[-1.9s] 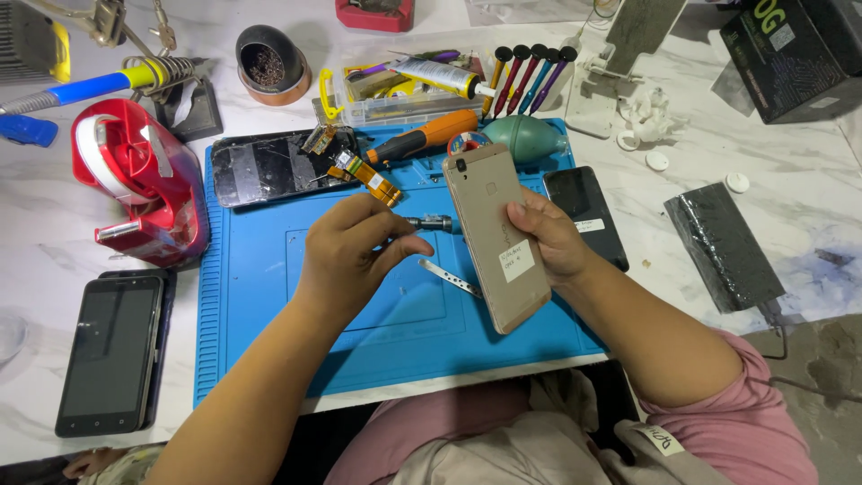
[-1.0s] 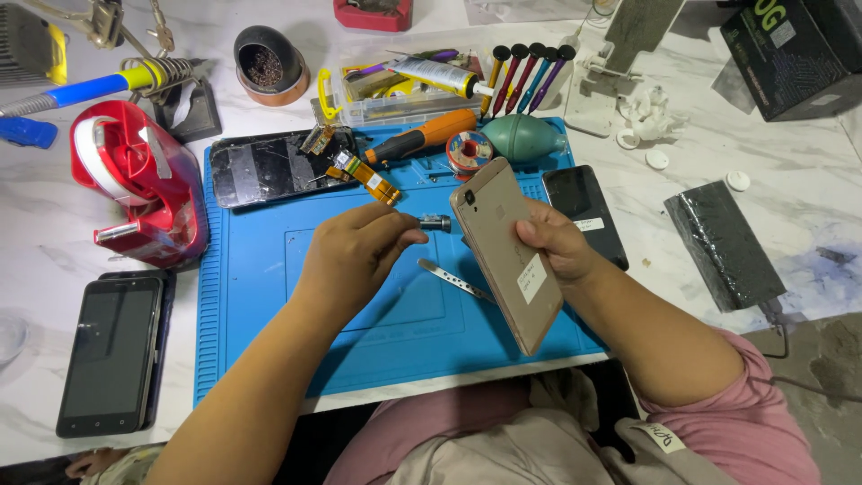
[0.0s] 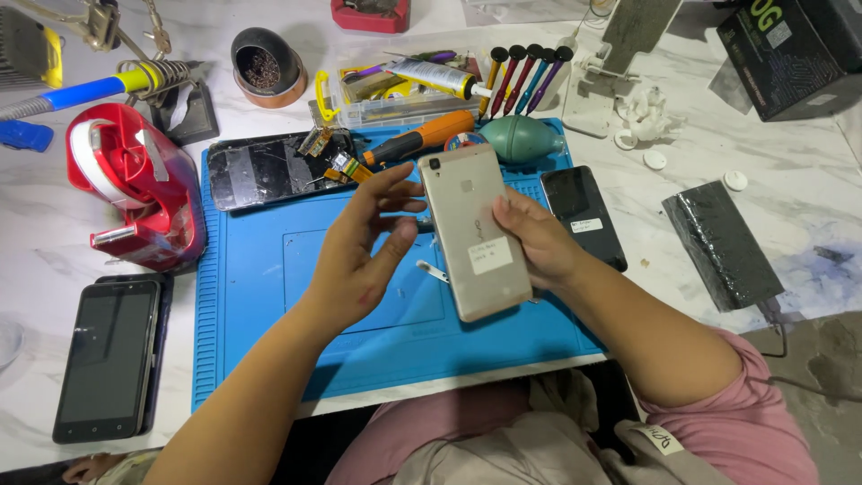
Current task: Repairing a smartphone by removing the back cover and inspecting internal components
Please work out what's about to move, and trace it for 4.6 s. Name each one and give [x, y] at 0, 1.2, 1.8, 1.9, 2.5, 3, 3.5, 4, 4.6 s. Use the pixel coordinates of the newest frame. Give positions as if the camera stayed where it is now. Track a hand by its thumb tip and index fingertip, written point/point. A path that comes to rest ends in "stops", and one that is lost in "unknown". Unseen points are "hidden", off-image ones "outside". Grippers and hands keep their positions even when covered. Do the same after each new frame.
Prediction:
gold smartphone with white sticker: [474, 232] [428, 239] [458, 240] [458, 239] [456, 238] [455, 235] [459, 231] [455, 230] [437, 226]
left hand: [407, 225]/[408, 171] [445, 245]/[416, 195] [445, 259]/[440, 207] [446, 259]/[441, 207] [439, 254]/[434, 203] [433, 250]/[429, 204] [443, 256]/[439, 203] [437, 250]/[433, 201] [436, 249]/[430, 206]
right hand: [495, 195]/[469, 199] [457, 266]/[443, 238] [475, 232]/[465, 220] [478, 233]/[465, 225] [478, 233]/[463, 223] [487, 228]/[468, 219] [473, 227]/[465, 213] [471, 228]/[462, 214] [456, 219]/[462, 215]

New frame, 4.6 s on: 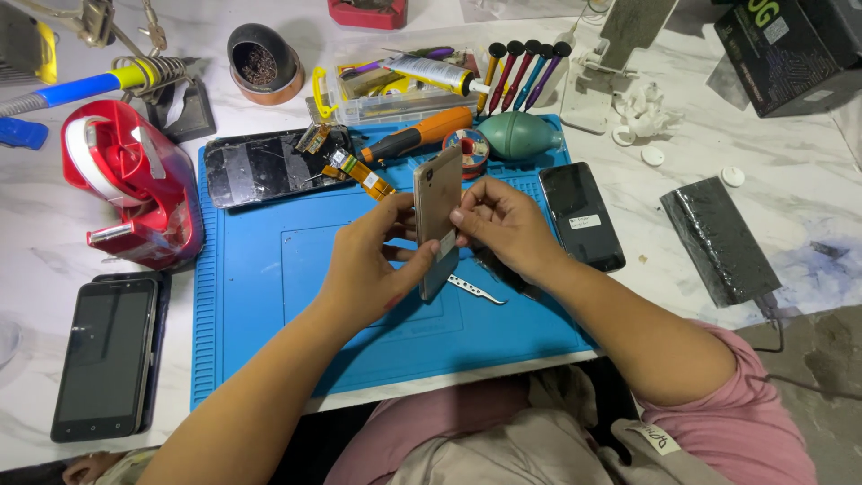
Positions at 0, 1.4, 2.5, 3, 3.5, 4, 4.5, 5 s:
gold smartphone with white sticker: [436, 222] [411, 210] [383, 194] [396, 196] [436, 213] [448, 220] stops
small clear plastic pry piece: hidden [456, 215] hidden hidden [447, 255] stops
left hand: [436, 246]/[429, 202] [378, 200]/[398, 197] [370, 195]/[372, 183] [392, 206]/[382, 189] [428, 233]/[416, 208] [435, 246]/[428, 219] stops
right hand: [456, 215]/[462, 212] [462, 228]/[468, 223] [431, 245]/[426, 252] [439, 251]/[438, 236] [489, 193]/[478, 175] [487, 197]/[482, 189] [485, 202]/[481, 191] [486, 205]/[480, 191]

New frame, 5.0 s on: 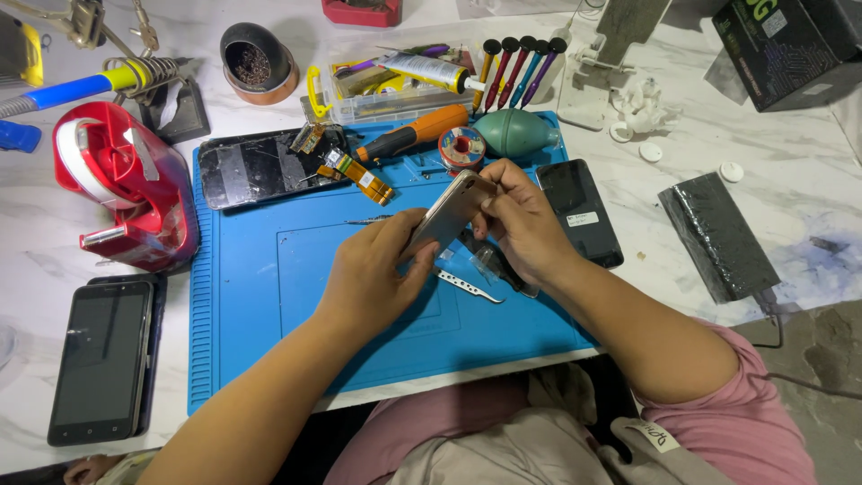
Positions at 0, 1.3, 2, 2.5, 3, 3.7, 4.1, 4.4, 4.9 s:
gold smartphone with white sticker: [447, 218] [419, 201] [449, 218] [448, 221] [450, 219] [451, 220] [450, 219] [439, 209] [453, 209]
left hand: [436, 244]/[429, 218] [413, 226]/[400, 203] [435, 245]/[430, 221] [436, 248]/[432, 220] [433, 248]/[426, 221] [435, 250]/[431, 222] [434, 247]/[429, 223] [425, 239]/[415, 211] [430, 242]/[433, 216]
right hand: [483, 203]/[477, 190] [476, 190]/[478, 196] [477, 203]/[478, 182] [485, 207]/[479, 193] [486, 204]/[476, 190] [486, 205]/[478, 194] [487, 207]/[477, 192] [491, 195]/[488, 169] [471, 190]/[475, 200]

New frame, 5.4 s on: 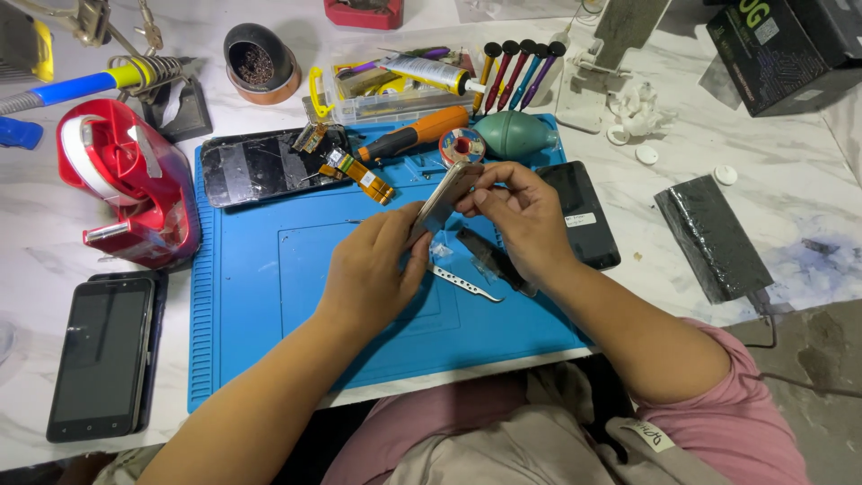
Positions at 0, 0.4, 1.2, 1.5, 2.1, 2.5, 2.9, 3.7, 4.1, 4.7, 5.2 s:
gold smartphone with white sticker: [443, 205] [460, 208] [452, 208] [449, 215] [450, 220] [447, 222] [447, 223] [434, 221] [422, 215] [442, 238] [423, 219]
left hand: [425, 235]/[423, 208] [425, 234]/[440, 217] [428, 239]/[432, 213] [431, 243]/[432, 219] [432, 247]/[434, 222] [433, 245]/[431, 222] [431, 246]/[432, 222] [421, 237]/[417, 210] [416, 229]/[408, 201] [430, 255]/[439, 228] [400, 227]/[413, 199]
right hand: [478, 192]/[480, 192] [473, 188]/[482, 196] [476, 199]/[479, 163] [479, 201]/[475, 179] [483, 203]/[480, 185] [486, 200]/[482, 185] [491, 202]/[480, 187] [482, 191]/[474, 164] [486, 179]/[482, 157] [489, 182]/[488, 180] [505, 168]/[496, 174]

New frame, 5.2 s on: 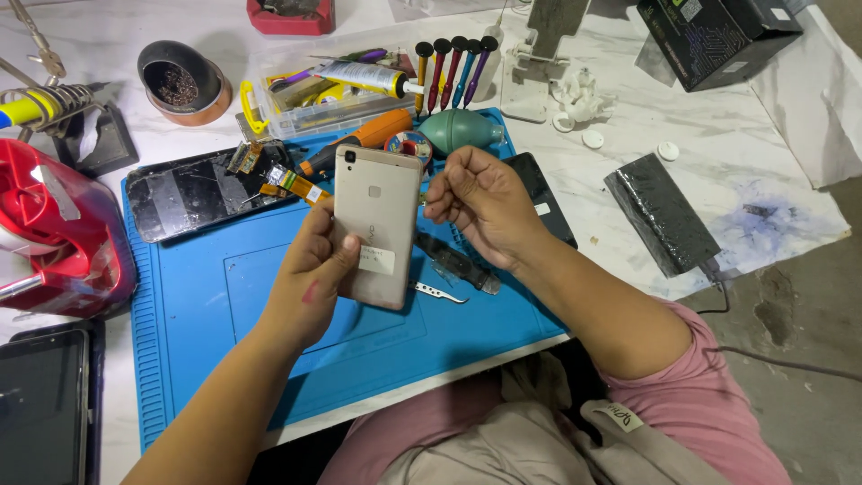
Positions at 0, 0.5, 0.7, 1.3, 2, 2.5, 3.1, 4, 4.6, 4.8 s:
gold smartphone with white sticker: [374, 226] [385, 226] [382, 228] [359, 236] [351, 228] [359, 221] [358, 223] [355, 223] [348, 223] [345, 223]
left hand: [351, 237]/[362, 206] [360, 242]/[364, 208] [356, 238]/[363, 207] [333, 228]/[353, 216] [331, 228]/[340, 210] [341, 223]/[345, 207] [339, 228]/[345, 208] [338, 228]/[344, 207] [335, 226]/[342, 203] [331, 223]/[338, 199]
right hand: [451, 166]/[443, 173] [429, 187]/[434, 199] [439, 181]/[442, 196] [416, 212]/[398, 211] [411, 231]/[408, 219] [394, 255]/[393, 245] [394, 267]/[398, 283] [392, 253]/[395, 256] [402, 251]/[387, 248] [387, 253]/[382, 248]

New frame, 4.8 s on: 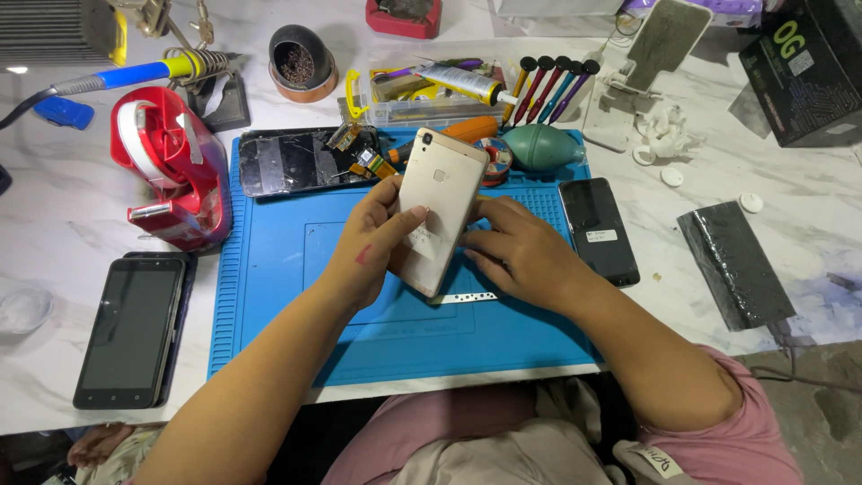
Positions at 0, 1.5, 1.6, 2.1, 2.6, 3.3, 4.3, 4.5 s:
gold smartphone with white sticker: [435, 212] [338, 145] [339, 147] [347, 150] [350, 152] [506, 248] [516, 239] [515, 233]
left hand: [425, 208]/[431, 189] [325, 157]/[330, 140] [326, 158]/[331, 142] [333, 159]/[338, 145] [338, 161]/[340, 146] [479, 283]/[488, 222] [108, 147]/[124, 119] [106, 99]/[115, 62]
right hand: [464, 247]/[460, 242] [494, 217]/[471, 223] [493, 212]/[474, 216] [497, 224]/[516, 243] [500, 256]/[502, 260] [474, 281]/[450, 242] [523, 228]/[471, 192] [522, 226]/[474, 187]

